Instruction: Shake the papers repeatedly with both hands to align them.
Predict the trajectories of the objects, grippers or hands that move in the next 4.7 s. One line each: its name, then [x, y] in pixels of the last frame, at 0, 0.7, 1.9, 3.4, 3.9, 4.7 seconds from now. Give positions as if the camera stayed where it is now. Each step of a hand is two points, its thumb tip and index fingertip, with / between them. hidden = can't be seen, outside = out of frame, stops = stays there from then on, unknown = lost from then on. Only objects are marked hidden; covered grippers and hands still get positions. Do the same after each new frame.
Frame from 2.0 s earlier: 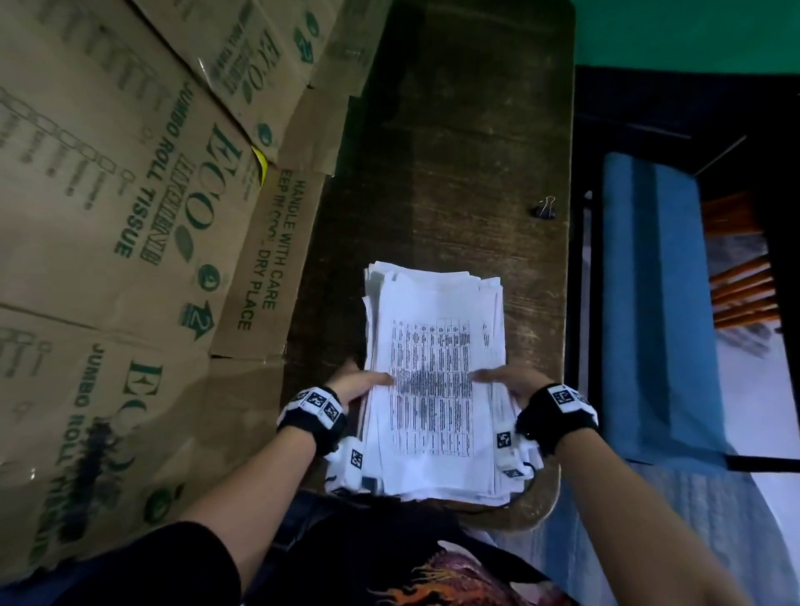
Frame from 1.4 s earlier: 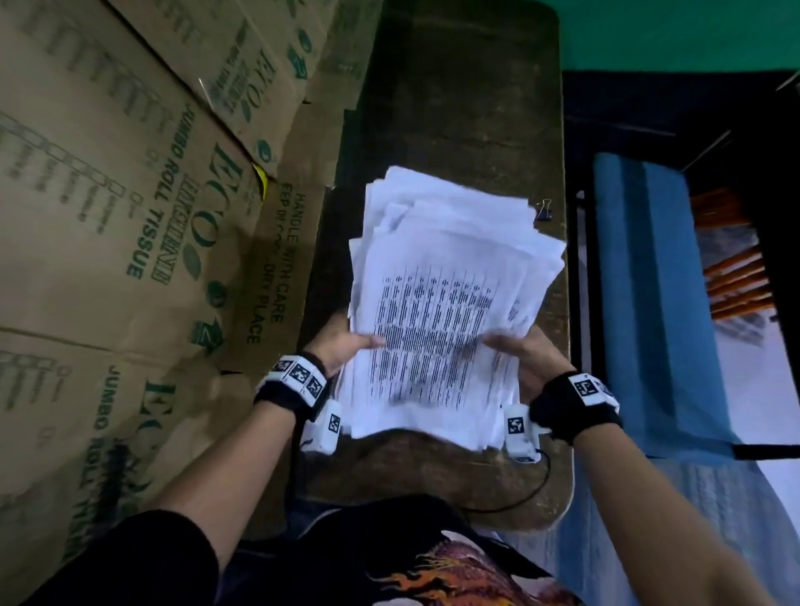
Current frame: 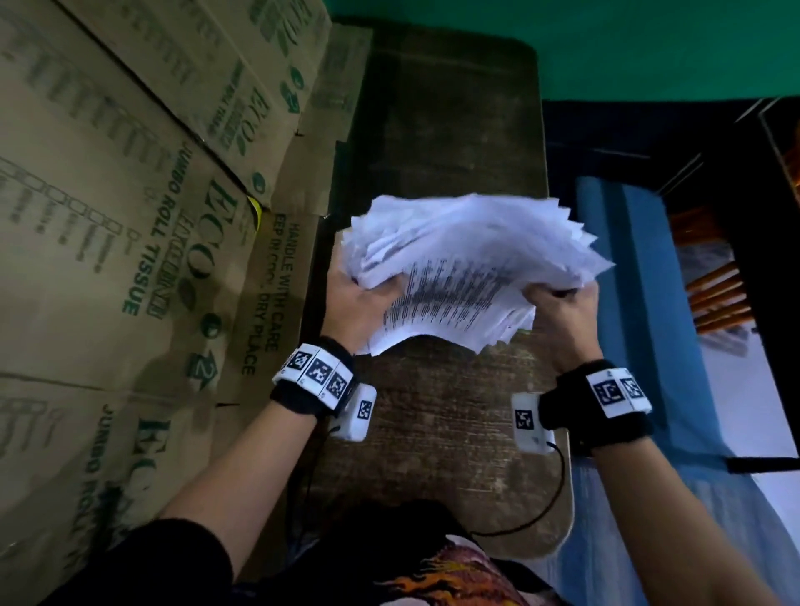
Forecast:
stack of printed white papers: [465, 271] [448, 280] [443, 332] [429, 339] [438, 346] [422, 328]
left hand: [406, 279]/[386, 242] [399, 274]/[385, 245] [344, 323]/[336, 295] [329, 354]/[334, 331] [313, 375]/[297, 362] [348, 328]/[335, 315]
right hand: [520, 289]/[529, 258] [494, 271]/[507, 253] [511, 372]/[516, 335] [514, 349]/[511, 328] unknown

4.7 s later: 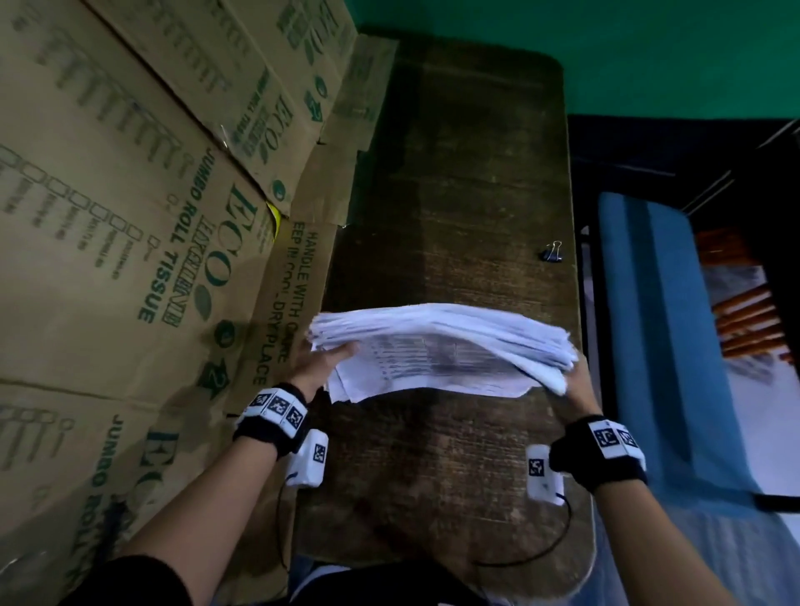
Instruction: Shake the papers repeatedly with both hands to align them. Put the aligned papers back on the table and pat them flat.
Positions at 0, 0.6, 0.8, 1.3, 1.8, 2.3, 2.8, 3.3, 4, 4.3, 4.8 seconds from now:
stack of printed white papers: [441, 347] [449, 323] [440, 345] [473, 356] [475, 345] [484, 304] [473, 313] [485, 312] [456, 431] stops
left hand: [365, 343]/[352, 329] [350, 332]/[339, 316] [363, 357]/[344, 326] [391, 348]/[374, 284] [420, 308]/[422, 289] [420, 294]/[411, 275] [396, 305]/[400, 274] [414, 303]/[411, 268] [384, 365]/[384, 378] [397, 362]/[389, 360] [393, 369]/[395, 359]
right hand: [515, 360]/[524, 340] [536, 342]/[551, 326] [520, 374]/[528, 351] [539, 331]/[534, 316] [566, 346]/[580, 324] [543, 315]/[563, 293] [533, 326]/[546, 297] [525, 316]/[538, 300] [486, 402]/[509, 389] [453, 368]/[423, 331] [438, 355]/[427, 360]

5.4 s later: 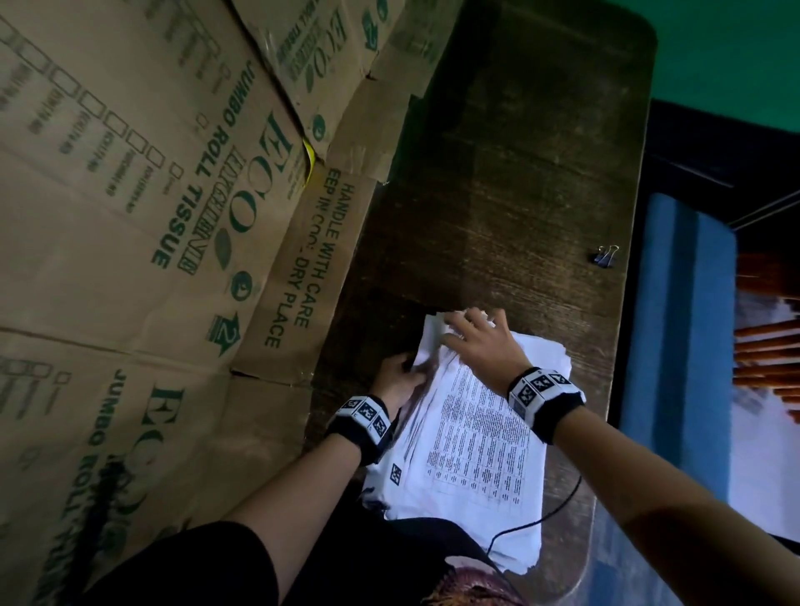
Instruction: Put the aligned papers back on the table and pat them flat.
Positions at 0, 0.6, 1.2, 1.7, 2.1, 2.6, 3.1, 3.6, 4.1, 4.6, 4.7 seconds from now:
stack of printed white papers: [475, 437] [479, 440] [506, 454] [481, 438] [486, 422] [483, 417] [468, 426] [484, 448] [575, 340] [551, 369] [548, 347]
left hand: [432, 373]/[434, 363] [434, 375]/[437, 380] [462, 384]/[463, 345] [450, 379]/[435, 361] [462, 377]/[455, 353] [468, 379]/[440, 357] [441, 390]/[398, 357] [450, 428]/[442, 403] [499, 340]/[489, 302] [476, 336]/[468, 316] [466, 345]/[477, 307]
right hand: [482, 355]/[456, 343] [513, 373]/[498, 386] [555, 377]/[558, 399] [476, 353]/[450, 329] [545, 382]/[581, 396] [536, 391]/[551, 386] [513, 403]/[561, 401] [522, 440]/[523, 425] [627, 380]/[647, 380] [619, 360]/[623, 324] [599, 366]/[619, 322]

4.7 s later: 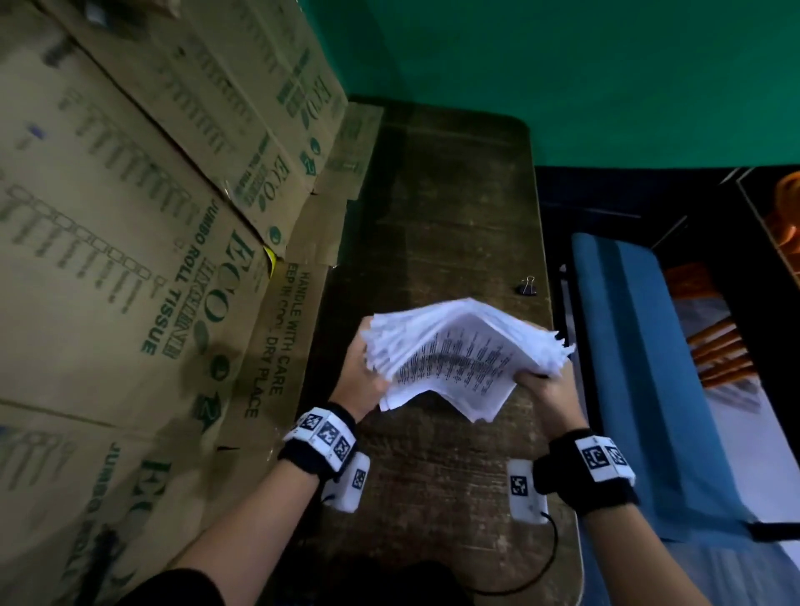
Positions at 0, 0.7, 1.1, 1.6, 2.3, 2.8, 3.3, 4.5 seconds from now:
stack of printed white papers: [460, 352] [461, 334] [444, 341] [454, 362] [423, 365] [412, 312] [420, 359] [432, 364]
left hand: [398, 365]/[396, 331] [411, 323]/[407, 305] [409, 334]/[394, 307] [394, 348]/[375, 275] [340, 347]/[342, 329] [332, 316]/[315, 303] [341, 370]/[327, 343] [345, 364]/[329, 332]
right hand: [504, 359]/[510, 322] [506, 342]/[514, 334] [479, 365]/[484, 339] [479, 340]/[483, 334] [521, 403]/[529, 363] [486, 369]/[509, 298] [494, 384]/[507, 358] [484, 335]/[488, 314]

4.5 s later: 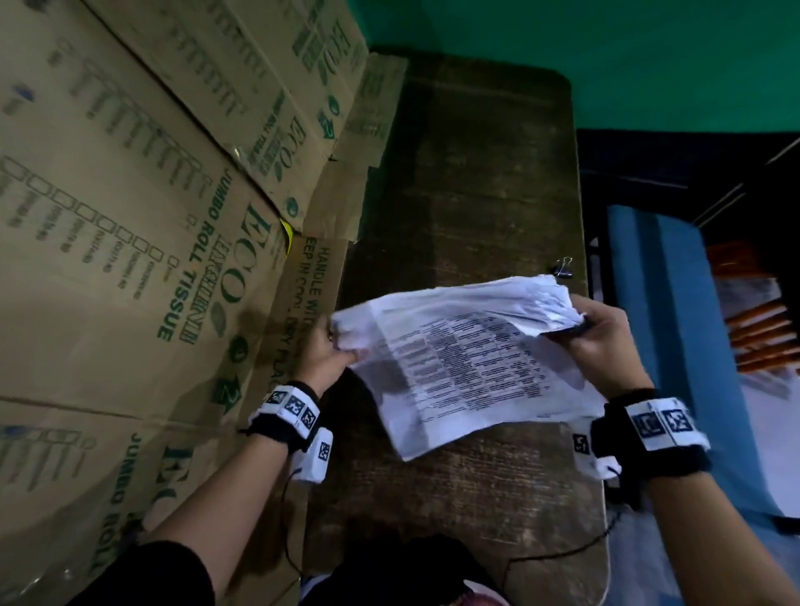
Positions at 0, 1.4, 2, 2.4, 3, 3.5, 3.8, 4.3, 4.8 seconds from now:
stack of printed white papers: [465, 360] [498, 354] [462, 422] [460, 425] [459, 428] [459, 436] [459, 438] [471, 433] [478, 428]
left hand: [369, 354]/[352, 318] [406, 349]/[410, 324] [399, 435]/[400, 414] [391, 476]/[387, 456] [393, 493]/[390, 447] [406, 500]/[399, 470] [406, 503]/[402, 492] [413, 476]/[418, 464] [416, 475]/[424, 465]
right hand: [528, 334]/[533, 311] [542, 363]/[547, 348] [514, 406]/[520, 391] [482, 407]/[475, 365] [455, 480]/[415, 458] [463, 489]/[428, 464] [464, 481]/[435, 467] [455, 449]/[433, 451] [458, 449]/[441, 456]

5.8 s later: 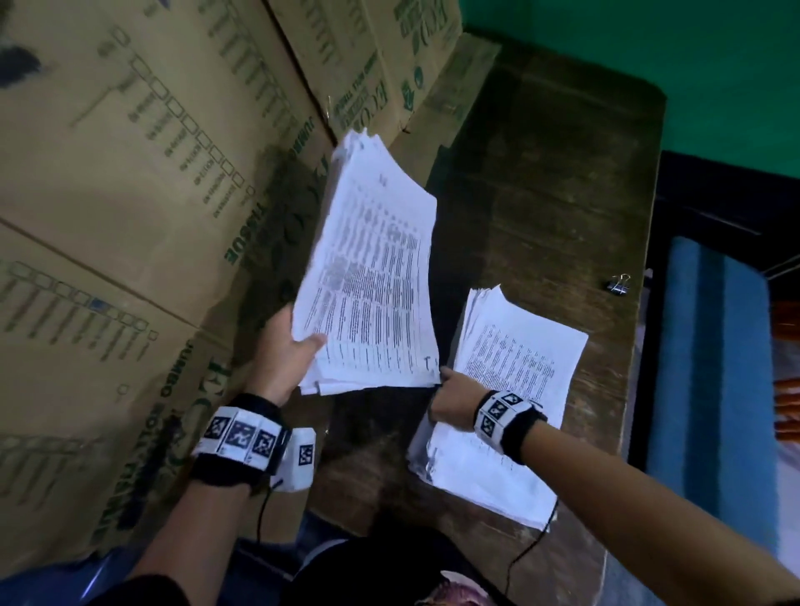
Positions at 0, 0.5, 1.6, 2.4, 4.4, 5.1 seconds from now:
stack of printed white papers: [500, 400] [509, 484] stops
thinner sheaf of printed papers: [369, 269] [460, 272] [510, 404] [580, 351] [547, 399] [553, 357]
left hand: [324, 334]/[324, 305] [403, 344]/[398, 314] [460, 408]/[472, 370] [535, 325]/[536, 305] [472, 373]/[476, 356] [463, 389]/[463, 344]
right hand: [453, 406]/[450, 413] [561, 347]/[547, 335] [544, 429]/[553, 406] [636, 368]/[652, 348] [644, 399]/[643, 384] [604, 409]/[618, 378]

